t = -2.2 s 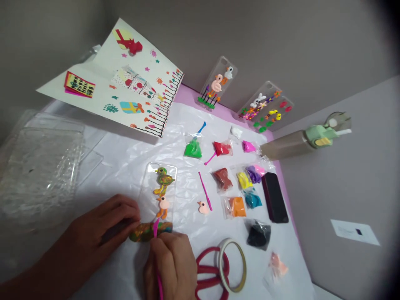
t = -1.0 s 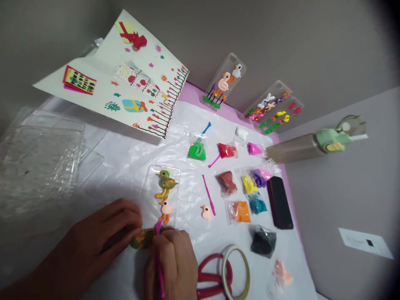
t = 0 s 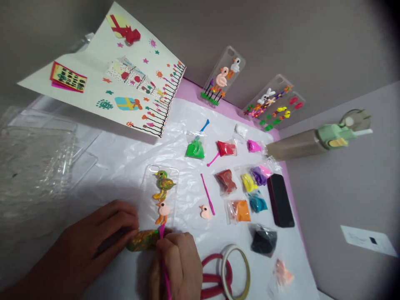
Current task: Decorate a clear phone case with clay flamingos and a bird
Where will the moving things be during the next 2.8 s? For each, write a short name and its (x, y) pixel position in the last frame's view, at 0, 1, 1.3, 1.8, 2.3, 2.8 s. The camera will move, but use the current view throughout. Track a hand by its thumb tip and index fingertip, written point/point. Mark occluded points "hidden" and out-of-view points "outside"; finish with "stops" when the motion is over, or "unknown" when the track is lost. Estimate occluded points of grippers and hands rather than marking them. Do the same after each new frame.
pink sculpting tool with flat tip: (164, 264) (183, 259) (180, 256) (183, 259) (180, 255) (187, 259)
right hand: (166, 250)/(152, 252) (180, 251)/(168, 257) (178, 248)/(166, 251) (179, 249)/(167, 253) (177, 249)/(165, 250) (182, 251)/(170, 257)

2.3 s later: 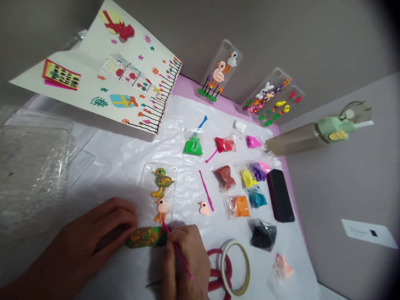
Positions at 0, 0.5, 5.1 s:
pink sculpting tool with flat tip: (178, 250) (184, 255) (225, 271)
right hand: (175, 244)/(164, 245) (180, 246)/(167, 251) (210, 210)/(204, 208)

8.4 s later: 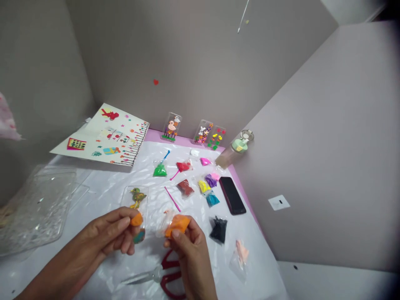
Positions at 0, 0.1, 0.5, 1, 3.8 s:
bag of orange clay: (177, 225) (176, 227) (171, 230) (167, 235) (202, 205)
small piece of orange clay: (136, 219) (138, 226) (136, 233) (127, 250) (173, 241)
left hand: (130, 216)/(137, 228) (131, 216)/(138, 234) (137, 229)/(135, 234) (148, 236)/(145, 247) unknown
right hand: (172, 229)/(172, 224) (170, 229)/(171, 225) (166, 234)/(168, 228) (159, 240)/(164, 237) (174, 242)/(169, 243)

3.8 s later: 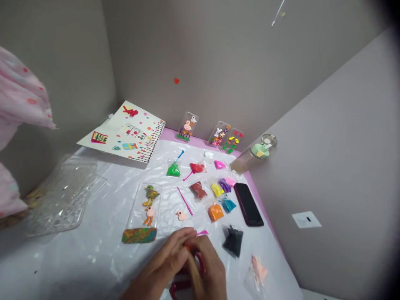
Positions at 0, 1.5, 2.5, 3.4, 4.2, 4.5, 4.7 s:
small piece of orange clay: (186, 247) (182, 217) (174, 224) (172, 211) (173, 216) (170, 218) hidden
right hand: (186, 248)/(182, 249) (179, 218)/(180, 215) (174, 227)/(175, 229) (187, 215)/(187, 212) (190, 214)/(192, 217) (197, 208)/(194, 222) (191, 214)/(191, 217)

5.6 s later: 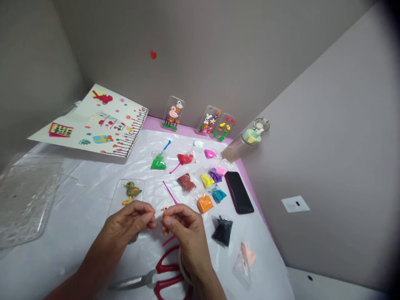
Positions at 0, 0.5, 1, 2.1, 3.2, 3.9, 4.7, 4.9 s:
right hand: (162, 217)/(164, 216) (166, 213)/(167, 217) (160, 219)/(161, 216) (166, 222)/(167, 224) (172, 213)/(171, 213) (175, 208)/(174, 211) (166, 214)/(170, 212) (178, 205)/(175, 215)

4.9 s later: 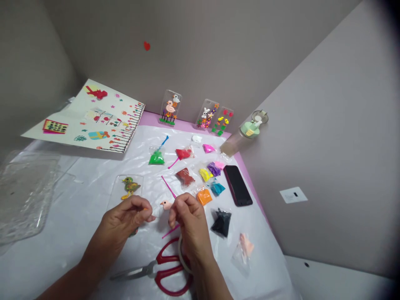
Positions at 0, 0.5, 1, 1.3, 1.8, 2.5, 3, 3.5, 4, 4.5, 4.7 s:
small piece of orange clay: hidden hidden hidden hidden (145, 204) (146, 204) (148, 204) (152, 213) (153, 212) stops
left hand: (151, 206)/(147, 214) (150, 204)/(147, 204) (148, 203)/(145, 207) (140, 199)/(139, 221) (147, 203)/(142, 204) (145, 202)/(141, 203) (146, 204)/(144, 204) (152, 214)/(153, 213) stops
right hand: (175, 197)/(173, 207) (174, 197)/(172, 207) (177, 196)/(175, 205) (180, 194)/(177, 209) (170, 208)/(166, 200) (168, 212)/(167, 212) (164, 210)/(166, 211) (160, 209)/(163, 208) (158, 207)/(163, 209) stops

